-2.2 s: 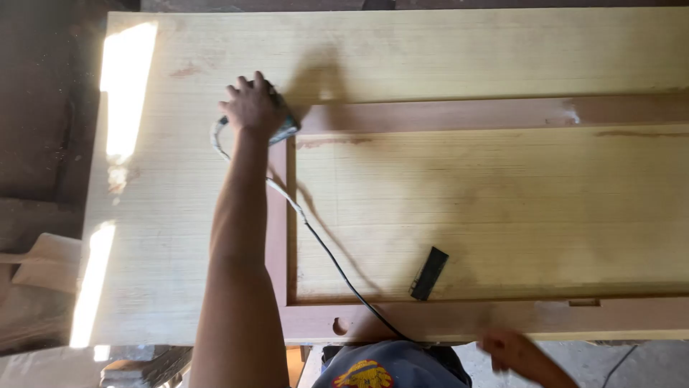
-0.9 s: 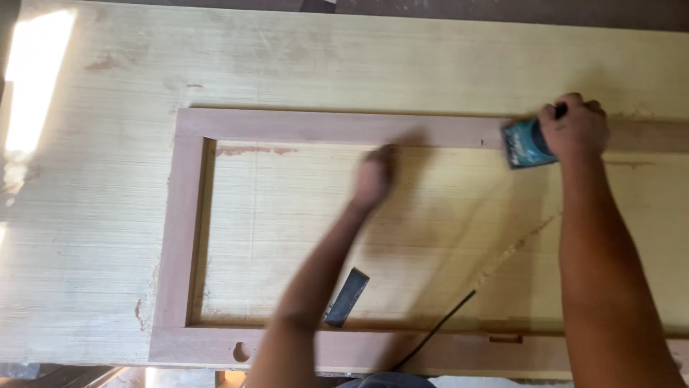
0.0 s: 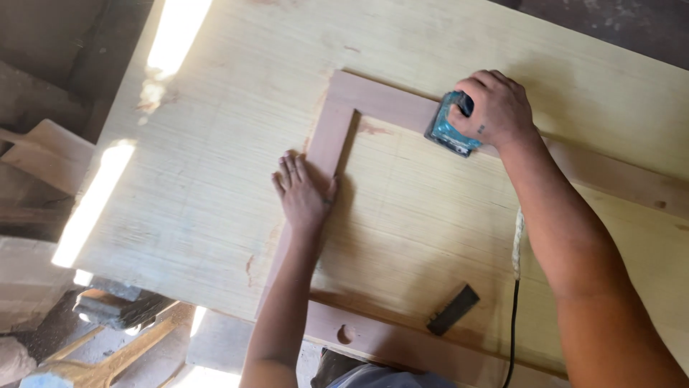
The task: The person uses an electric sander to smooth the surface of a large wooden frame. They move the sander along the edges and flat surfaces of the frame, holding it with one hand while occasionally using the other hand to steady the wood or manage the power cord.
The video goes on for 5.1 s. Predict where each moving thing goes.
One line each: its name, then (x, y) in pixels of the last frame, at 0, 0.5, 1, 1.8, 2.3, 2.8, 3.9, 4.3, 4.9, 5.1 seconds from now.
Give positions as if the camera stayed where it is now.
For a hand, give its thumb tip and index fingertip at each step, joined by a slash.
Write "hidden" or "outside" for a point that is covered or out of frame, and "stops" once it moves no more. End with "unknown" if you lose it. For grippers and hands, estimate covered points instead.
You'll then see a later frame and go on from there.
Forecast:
teal electric palm sander: (454, 123) (351, 88) (361, 94) (586, 163) (660, 192) (538, 151) (349, 90) (481, 126) (659, 188) (686, 189)
black power cord with white tape: (517, 280) (434, 236) (416, 227) (546, 299) (604, 322) (568, 296) (420, 239) (494, 261) (610, 318) (622, 318)
right hand: (457, 106)/(460, 90) (341, 56)/(341, 41) (355, 69)/(353, 58) (596, 146)/(601, 133) (677, 176)/outside (539, 142)/(547, 118) (332, 58)/(346, 43) (475, 109)/(483, 91) (673, 170)/(687, 158) outside

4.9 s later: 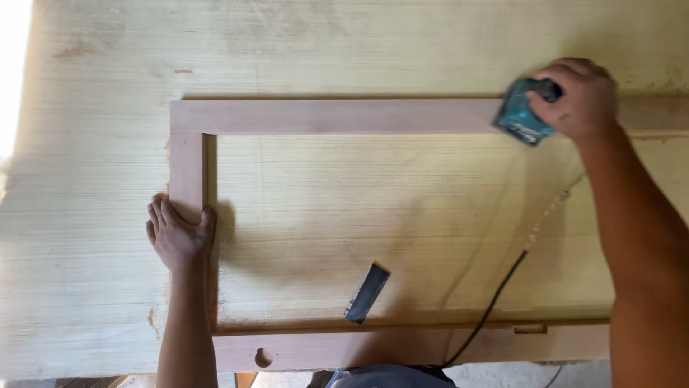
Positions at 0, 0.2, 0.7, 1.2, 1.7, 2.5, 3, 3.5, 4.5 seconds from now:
teal electric palm sander: (526, 111) (554, 102) (365, 103) (215, 112) (188, 120) (559, 120) (688, 116) outside (524, 129)
black power cord with white tape: (523, 254) (538, 250) (433, 230) (334, 228) (290, 228) (550, 256) (666, 244) outside (658, 238)
left hand: (208, 210)/(164, 199) (207, 210)/(162, 198) (208, 210)/(163, 198) (209, 211)/(164, 197) (211, 207)/(167, 194) (372, 296)/(328, 288) (366, 317)/(330, 362) (356, 323)/(329, 361) (380, 330)/(341, 365)
right hand: (532, 89)/(538, 73) (566, 72)/(575, 56) (354, 78)/(351, 66) (191, 89)/(187, 76) (155, 96)/(153, 81) (561, 87)/(566, 75) outside outside (513, 108)/(513, 97)

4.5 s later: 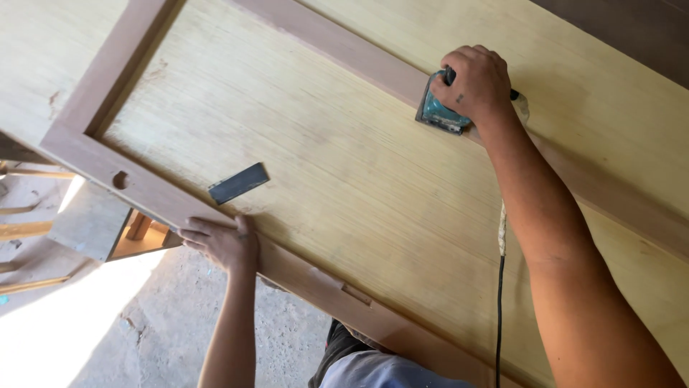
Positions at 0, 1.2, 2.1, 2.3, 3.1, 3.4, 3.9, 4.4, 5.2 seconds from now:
teal electric palm sander: (444, 106) (549, 160) (687, 252) (632, 214) (446, 104) (475, 116) (585, 177) outside (544, 161)
black power cord with white tape: (502, 259) (531, 286) (630, 381) (627, 371) (498, 259) (494, 253) (556, 302) (617, 361) (587, 324)
left hand: (235, 218)/(183, 224) (229, 220)/(180, 223) (220, 222)/(176, 223) (219, 222)/(173, 225) (231, 221)/(180, 225) (230, 222)/(180, 225) (223, 222)/(175, 226) (217, 225)/(191, 230) (224, 227)/(174, 231)
right hand: (439, 76)/(446, 69) (554, 139)/(557, 133) outside (649, 197)/(652, 190) (439, 68)/(450, 54) (465, 87)/(476, 85) (587, 162)/(592, 153) outside (543, 139)/(548, 137)

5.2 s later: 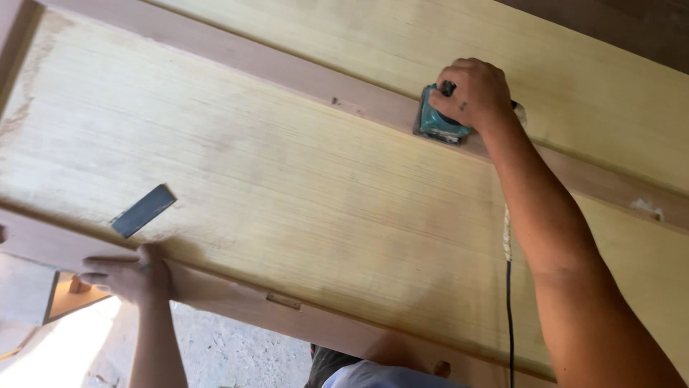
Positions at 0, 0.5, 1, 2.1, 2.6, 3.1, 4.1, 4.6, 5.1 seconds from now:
teal electric palm sander: (441, 114) (302, 67) (347, 79) (604, 183) (516, 141) (360, 86) (495, 140) (607, 201) (491, 157)
black power cord with white tape: (508, 263) (392, 200) (392, 210) (549, 292) (543, 293) (436, 225) (486, 268) (544, 307) (525, 314)
left hand: (139, 251)/(82, 266) (143, 245)/(83, 262) (140, 244)/(81, 260) (130, 251)/(71, 268) (132, 250)/(76, 267) stops
right hand: (434, 93)/(440, 90) (271, 32)/(285, 26) (329, 49)/(337, 45) (609, 163)/(617, 158) (515, 116)/(521, 114) (338, 55)/(350, 54) (492, 122)/(497, 114) (615, 186)/(618, 182) (494, 135)/(495, 133)

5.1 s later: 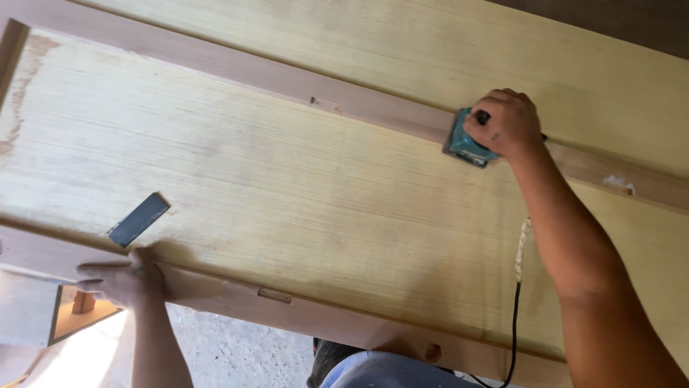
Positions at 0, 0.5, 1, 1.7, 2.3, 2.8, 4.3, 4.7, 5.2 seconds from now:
teal electric palm sander: (472, 137) (346, 104) (426, 124) (553, 163) (382, 116) (358, 109) (356, 99) (442, 120) (597, 160)
black power cord with white tape: (518, 285) (432, 239) (445, 252) (538, 299) (461, 253) (403, 235) (361, 268) (381, 257) (464, 349)
left hand: (130, 255)/(74, 273) (132, 254)/(76, 273) (127, 257)/(71, 276) (121, 254)/(66, 275) (126, 256)/(70, 274) (127, 256)/(70, 275) (365, 112)/(353, 51) (450, 123)/(454, 88) (605, 169)/(625, 134)
right hand: (472, 115)/(474, 113) (331, 76)/(345, 77) (423, 100)/(429, 97) (564, 139)/(567, 134) (372, 95)/(381, 92) (343, 83)/(357, 80) (374, 66)/(366, 82) (646, 321)/(662, 322) (656, 379)/outside

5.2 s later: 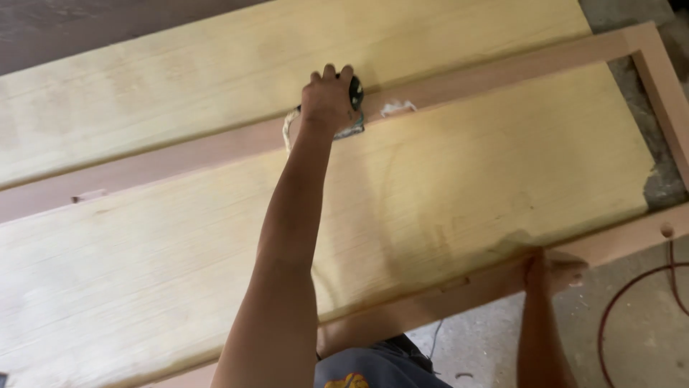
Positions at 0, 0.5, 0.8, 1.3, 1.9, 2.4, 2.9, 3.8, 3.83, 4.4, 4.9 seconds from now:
teal electric palm sander: (344, 108) (401, 94) (331, 112) (212, 145) (117, 171) (259, 130) (394, 94) (219, 142) (209, 145) (87, 182) (206, 131)
black power cord with white tape: (318, 343) (343, 122) (322, 331) (277, 270) (338, 251) (357, 255) (382, 263) (345, 264) (342, 263) (329, 231) (352, 237)
left hand: (356, 112)/(348, 75) (411, 99)/(406, 62) (341, 112)/(328, 79) (214, 136)/(192, 111) (122, 170)/(92, 143) (271, 124)/(247, 99) (406, 97)/(394, 60) (227, 142)/(208, 110) (218, 144)/(198, 112) (86, 178)/(56, 155) (214, 122)/(186, 100)
right hand: (541, 248)/(591, 267) (543, 235)/(591, 255) (501, 224)/(536, 222) (273, 341)/(282, 318) (592, 293)/(579, 305) (522, 222)/(519, 224) (522, 219)/(523, 226) (530, 221)/(530, 230) (530, 221)/(530, 231) (530, 214)/(529, 232) (525, 220)/(523, 232)

